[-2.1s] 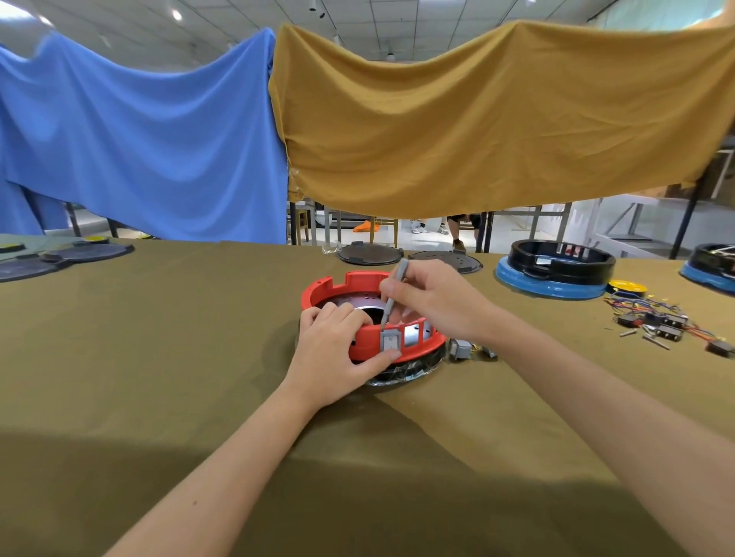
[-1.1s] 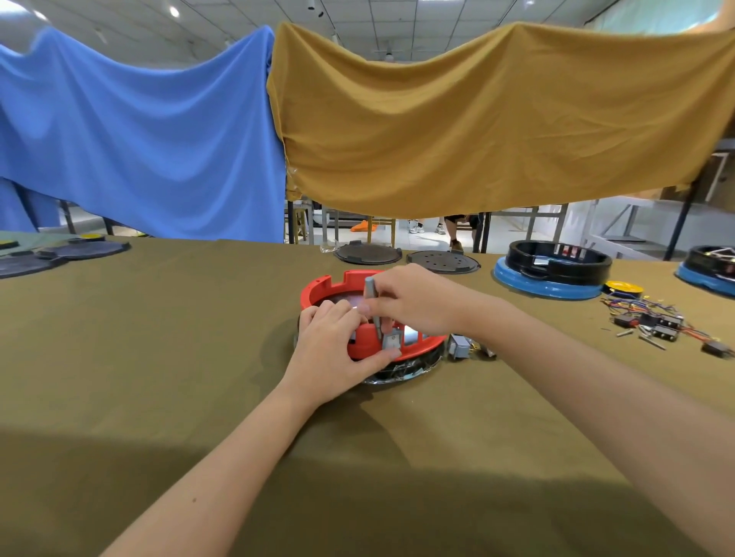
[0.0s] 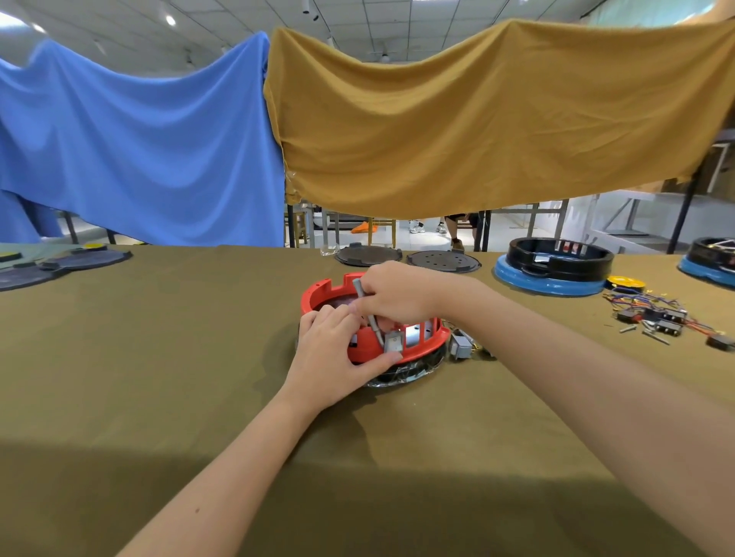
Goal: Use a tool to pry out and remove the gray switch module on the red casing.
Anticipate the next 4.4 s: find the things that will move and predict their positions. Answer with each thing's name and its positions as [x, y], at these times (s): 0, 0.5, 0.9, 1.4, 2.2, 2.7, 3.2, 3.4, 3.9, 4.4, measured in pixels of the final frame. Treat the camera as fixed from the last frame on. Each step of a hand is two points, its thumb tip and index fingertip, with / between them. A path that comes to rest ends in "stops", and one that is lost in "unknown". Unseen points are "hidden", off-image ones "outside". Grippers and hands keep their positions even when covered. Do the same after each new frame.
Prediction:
gray metal pry tool: [367, 311] [385, 302] [413, 296] [408, 296] [404, 301] [407, 300] [414, 289] [411, 291] [403, 293] [407, 297]
left hand: [399, 349]/[369, 335] [400, 349]/[363, 342] [379, 343]/[366, 340] [377, 341]/[368, 339] [386, 347]/[367, 340] stops
right hand: [352, 299]/[376, 317] [367, 287]/[383, 306] [397, 282]/[406, 301] [396, 284]/[402, 304] [392, 282]/[398, 305] [397, 283]/[401, 306] [405, 273]/[405, 295] [400, 275]/[403, 299] [388, 275]/[395, 300] [395, 285]/[399, 306]

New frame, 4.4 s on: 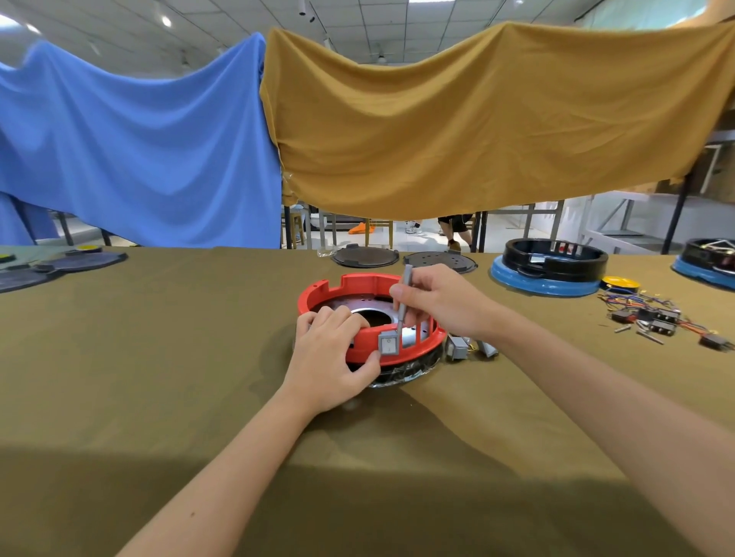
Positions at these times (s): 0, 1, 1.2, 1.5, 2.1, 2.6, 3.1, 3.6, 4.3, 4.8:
red round casing with metal base: [371, 328] [371, 329] [371, 329] [371, 328] [372, 330] [372, 328] [371, 327] [370, 329] [369, 328] [328, 325]
gray metal pry tool: [403, 299] [403, 301] [402, 303] [400, 285] [372, 304] [371, 304] [365, 310] [371, 314] [403, 296] [407, 331]
left hand: [377, 350]/[365, 341] [377, 349]/[365, 339] [377, 349]/[365, 339] [376, 348]/[365, 340] [377, 348]/[363, 343] [379, 348]/[363, 341] [379, 347]/[369, 335] [380, 348]/[365, 334] [376, 345]/[368, 336] [359, 340]/[354, 320]
right hand: [391, 287]/[396, 307] [393, 285]/[396, 309] [392, 284]/[395, 308] [393, 265]/[393, 290] [352, 289]/[374, 308] [350, 292]/[375, 309] [347, 298]/[372, 317] [353, 309]/[376, 320] [390, 284]/[393, 301] [414, 337]/[411, 332]

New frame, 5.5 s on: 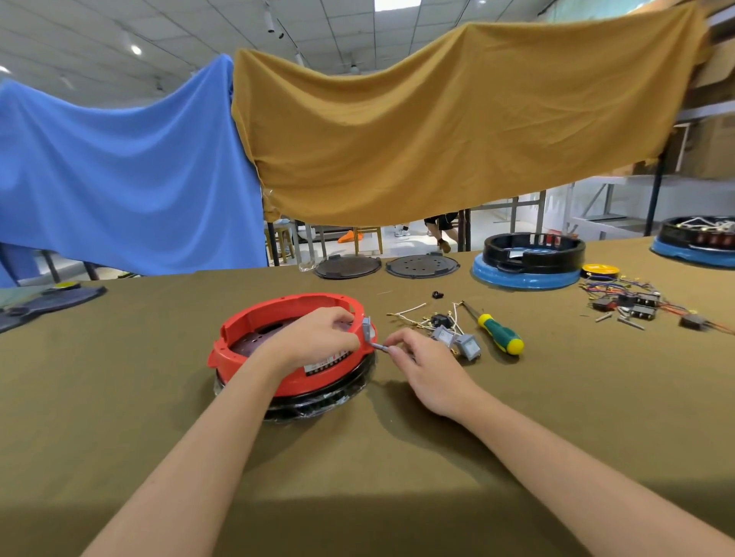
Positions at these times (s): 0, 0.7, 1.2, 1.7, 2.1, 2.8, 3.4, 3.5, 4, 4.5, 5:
left hand: [361, 341]/[363, 321] [366, 340]/[365, 325] [367, 333]/[366, 322] [366, 335]/[365, 323] [366, 337]/[366, 326] [368, 336]/[368, 326] [367, 337]/[367, 330] stops
right hand: [390, 343]/[383, 343] [382, 349]/[375, 342] [380, 363]/[375, 351] [379, 346]/[379, 349] [379, 346]/[381, 348] [383, 345]/[386, 346] [384, 346]/[383, 347] [383, 340]/[386, 343] [380, 347]/[382, 348] [377, 353]/[373, 351] [388, 338]/[390, 340]

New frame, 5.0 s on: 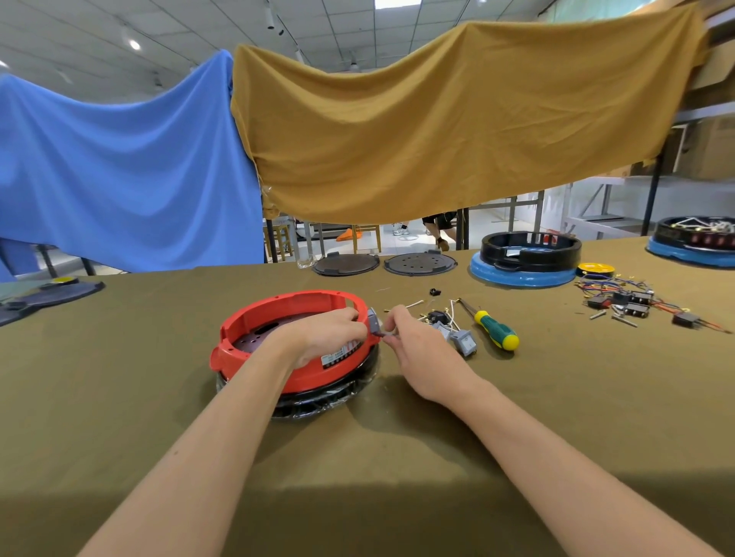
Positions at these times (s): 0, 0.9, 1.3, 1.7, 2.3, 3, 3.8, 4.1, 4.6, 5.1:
red round casing with metal base: [295, 353] [295, 354] [295, 354] [296, 353] [299, 354] [308, 354] [305, 346] [304, 346] [309, 348] [316, 339]
gray metal pry tool: [385, 334] [389, 333] [390, 333] [401, 320] [417, 300] [446, 278] [475, 263] [461, 279] [418, 318] [413, 337]
gray switch module: [373, 320] [373, 320] [373, 320] [373, 320] [373, 320] [418, 305] [463, 297] [453, 316] hidden hidden
left hand: [367, 332]/[370, 328] [367, 335]/[371, 330] [366, 335]/[372, 335] [367, 336]/[373, 330] [368, 336]/[372, 322] [375, 341]/[385, 342] [364, 335]/[345, 348] [359, 329]/[342, 347] [357, 336]/[343, 351] [272, 314]/[255, 293]
right hand: [386, 333]/[387, 335] [379, 341]/[379, 344] [386, 333]/[387, 335] [381, 338]/[379, 343] [425, 303]/[407, 299] [414, 310]/[426, 305] [462, 293]/[472, 292] [454, 309]/[466, 307] [428, 320]/[438, 338] [404, 343]/[420, 358]

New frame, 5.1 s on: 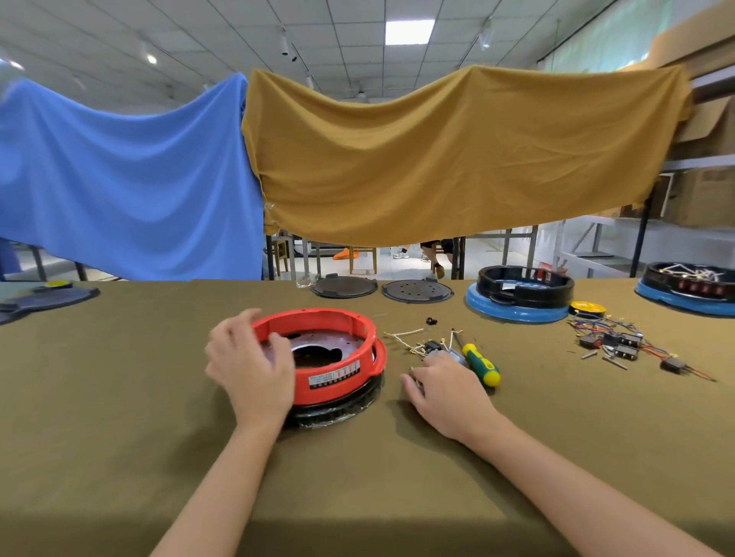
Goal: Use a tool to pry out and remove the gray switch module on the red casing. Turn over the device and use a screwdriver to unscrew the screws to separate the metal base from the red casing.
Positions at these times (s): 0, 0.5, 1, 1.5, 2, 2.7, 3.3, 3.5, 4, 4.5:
red round casing with metal base: [315, 364] [318, 365] [338, 296] [340, 298] [354, 314] [361, 305] [342, 309] [350, 309] [351, 325] [338, 353]
gray metal pry tool: [417, 371] [413, 390] stops
left hand: [274, 337]/[259, 314] [253, 348]/[250, 340] [281, 340]/[256, 300] [249, 314]/[262, 313] [281, 345]/[273, 304] [286, 347]/[275, 309] [265, 332]/[253, 316] [267, 327]/[263, 321] [265, 326]/[263, 318] [255, 347]/[250, 353]
right hand: [401, 373]/[416, 389] [380, 324]/[389, 326] [396, 337]/[414, 289] [419, 309]/[416, 294] [447, 296]/[419, 307] [432, 318]/[431, 295] [403, 339]/[421, 288] [417, 334]/[427, 284] [436, 321]/[428, 330] [427, 302]/[424, 347]

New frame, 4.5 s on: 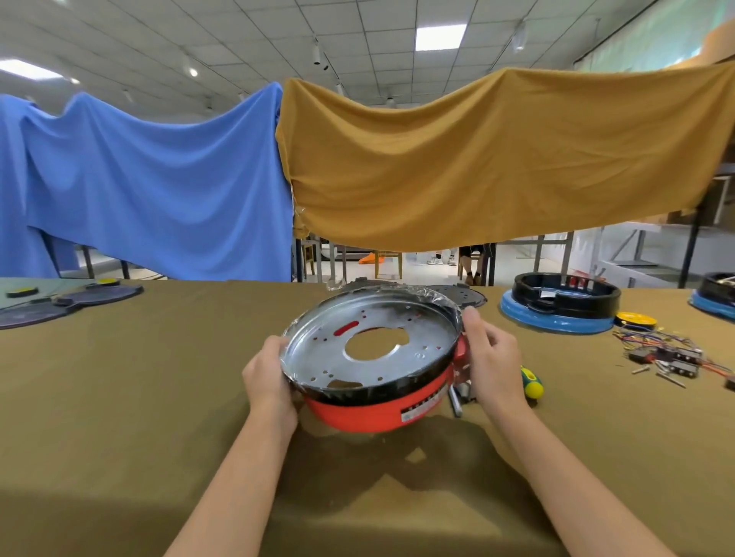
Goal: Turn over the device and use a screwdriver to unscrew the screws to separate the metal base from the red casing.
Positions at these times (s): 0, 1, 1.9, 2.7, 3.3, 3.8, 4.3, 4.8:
red round casing with metal base: [374, 356] [352, 402] [352, 397] [360, 384] [354, 372] [372, 365] [376, 391] [373, 398]
green and yellow screwdriver: [529, 381] [529, 381] [546, 354] [523, 317] [522, 324] [496, 320] [468, 326] [461, 296]
left hand: [291, 347]/[287, 353] [278, 365]/[284, 373] [274, 355]/[291, 339] [281, 364]/[299, 326] [280, 366]/[289, 334] [292, 357]/[299, 329] [292, 353]/[304, 338] [294, 362]/[312, 336]
right hand: [467, 307]/[462, 354] [427, 350]/[440, 373] [547, 350]/[555, 349] [520, 341]/[500, 335] [521, 337]/[497, 330] [523, 331]/[505, 325] [508, 339]/[500, 331] [493, 266]/[503, 265]

